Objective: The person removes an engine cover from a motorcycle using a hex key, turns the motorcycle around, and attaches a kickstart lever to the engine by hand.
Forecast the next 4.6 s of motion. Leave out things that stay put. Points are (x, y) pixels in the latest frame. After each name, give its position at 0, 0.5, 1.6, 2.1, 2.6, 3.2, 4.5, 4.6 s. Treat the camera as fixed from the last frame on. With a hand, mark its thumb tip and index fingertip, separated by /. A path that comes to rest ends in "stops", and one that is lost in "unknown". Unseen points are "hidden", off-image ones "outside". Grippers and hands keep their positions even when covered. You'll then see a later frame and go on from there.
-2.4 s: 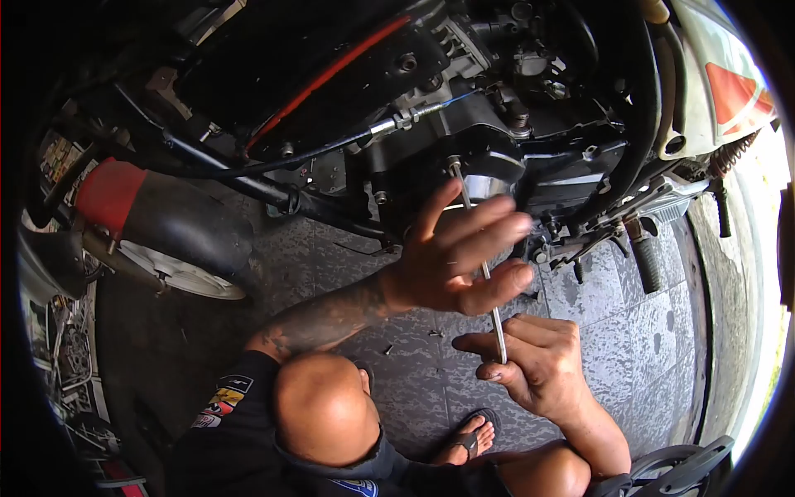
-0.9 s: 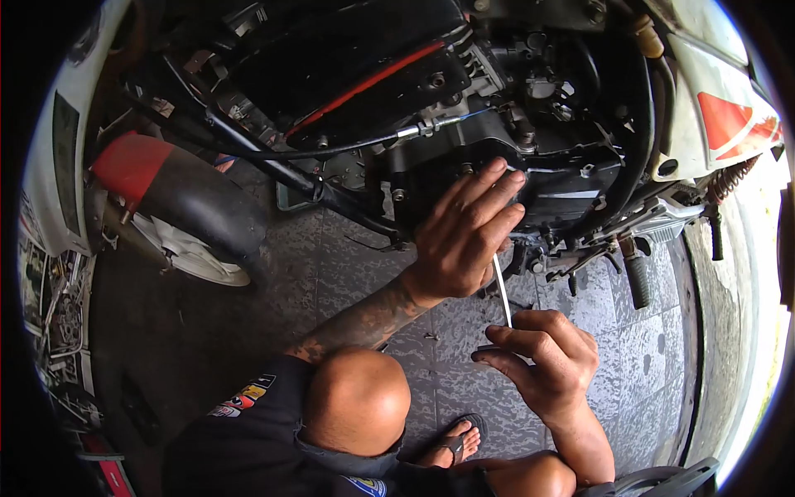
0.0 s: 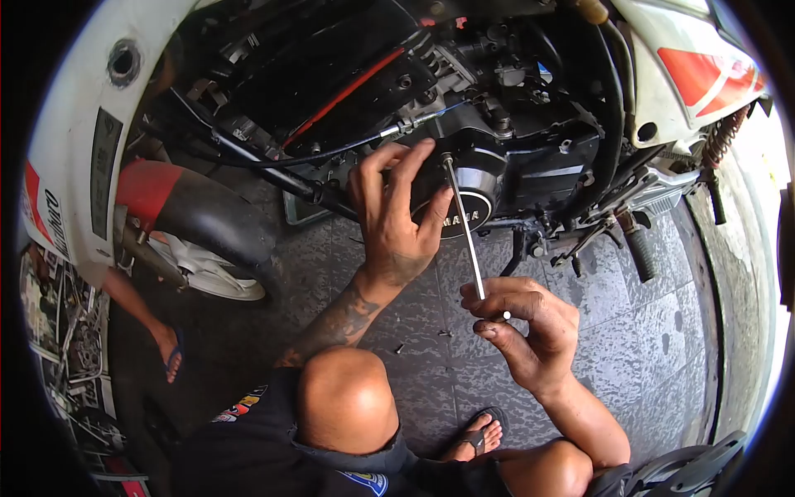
long silver hex key: (468, 236) (492, 262) (528, 367) (528, 368) (532, 361) (525, 361) (499, 372) (499, 372)
small engine cover bolt: (447, 159) (449, 162) (437, 149) (420, 133) (441, 201) hidden hidden hidden
left hand: (449, 188)/(431, 143) (455, 182)/(446, 156) (470, 177)/(454, 157) (456, 160)/(443, 150) (495, 215)/(497, 198) (484, 360)/(486, 356) (524, 203)/(531, 215) (525, 201)/(531, 215)
right hand: (472, 328)/(481, 306) (531, 320)/(538, 308) (574, 374)/(563, 370) (570, 377)/(561, 375) (543, 363)/(534, 370) (528, 367)/(539, 353) (596, 200)/(631, 167) (588, 199)/(629, 167)

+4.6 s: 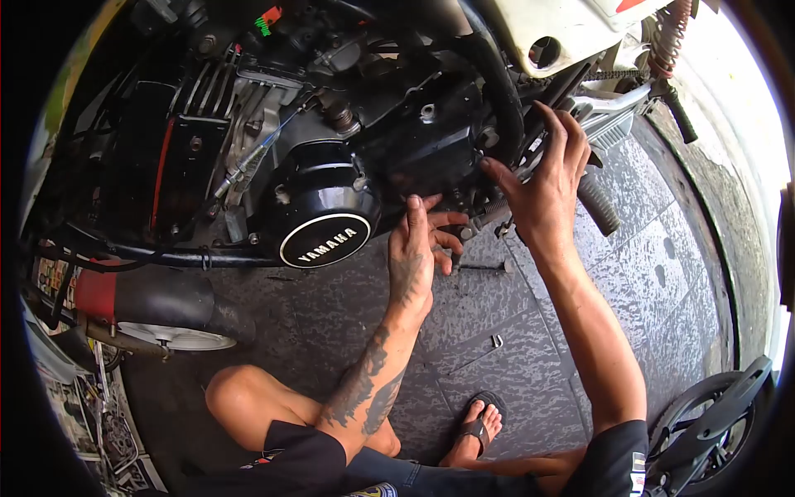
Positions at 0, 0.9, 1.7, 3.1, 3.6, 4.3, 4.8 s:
left hand: (409, 193)/(440, 198) (405, 189)/(442, 199) (387, 205)/(418, 194) (344, 243)/(359, 218) unknown
right hand: (497, 161)/(539, 107) (475, 134)/(508, 106) (478, 129)/(509, 99) (492, 141)/(517, 104) unknown

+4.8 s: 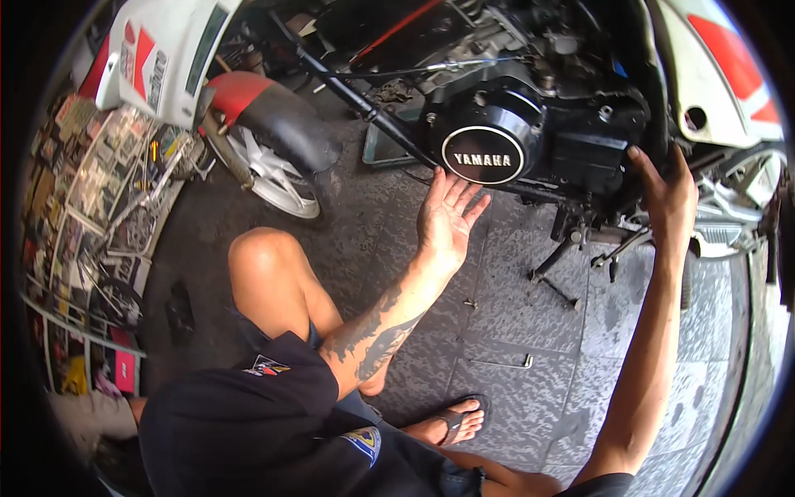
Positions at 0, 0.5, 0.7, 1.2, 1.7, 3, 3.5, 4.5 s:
left hand: (436, 168)/(462, 164) (441, 166)/(462, 166) (441, 168)/(461, 167) (439, 166)/(464, 163) (438, 167)/(465, 161) (557, 170)/(577, 196) (559, 168)/(577, 195) (588, 189)/(600, 204)
right hand: (632, 149)/(673, 147) (632, 148)/(668, 144) (635, 148)/(665, 145) (638, 150)/(664, 143) (639, 142)/(657, 150) (638, 140)/(660, 148) (629, 153)/(659, 148) (640, 154)/(666, 154)

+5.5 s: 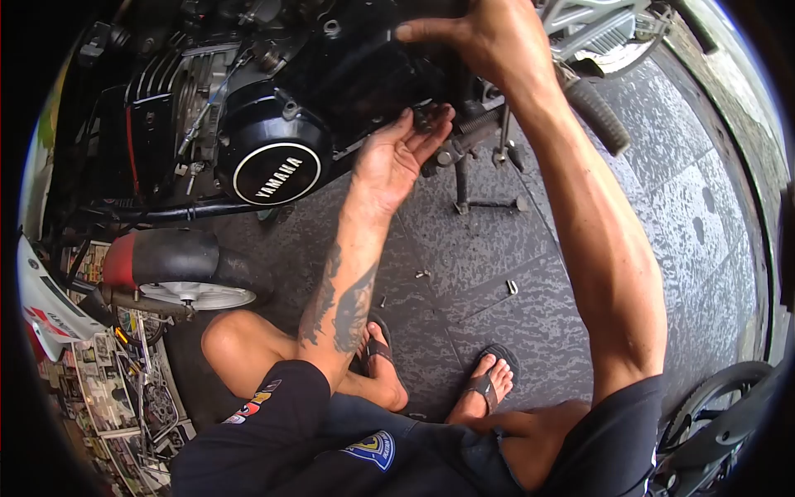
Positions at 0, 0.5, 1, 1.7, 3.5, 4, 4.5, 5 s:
left hand: (412, 109)/(437, 109) (407, 108)/(436, 109) (390, 133)/(420, 126) (424, 308)/(423, 276) unknown
right hand: (407, 28)/(451, 8) (414, 36)/outside (415, 32)/outside (410, 33)/outside unknown

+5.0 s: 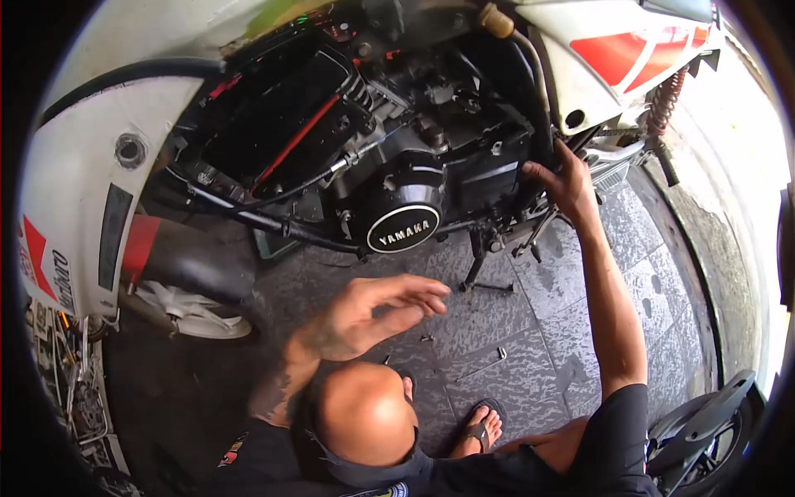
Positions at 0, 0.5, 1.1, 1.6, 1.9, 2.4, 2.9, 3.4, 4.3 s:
left hand: (422, 308)/(444, 288) (422, 249)/(445, 245) (503, 266)/(497, 263) (456, 227)/(460, 216) (452, 217)/(460, 204) (451, 213)/(463, 196) (449, 222)/(469, 211) (456, 215)/(473, 208) (396, 267)/(372, 280)

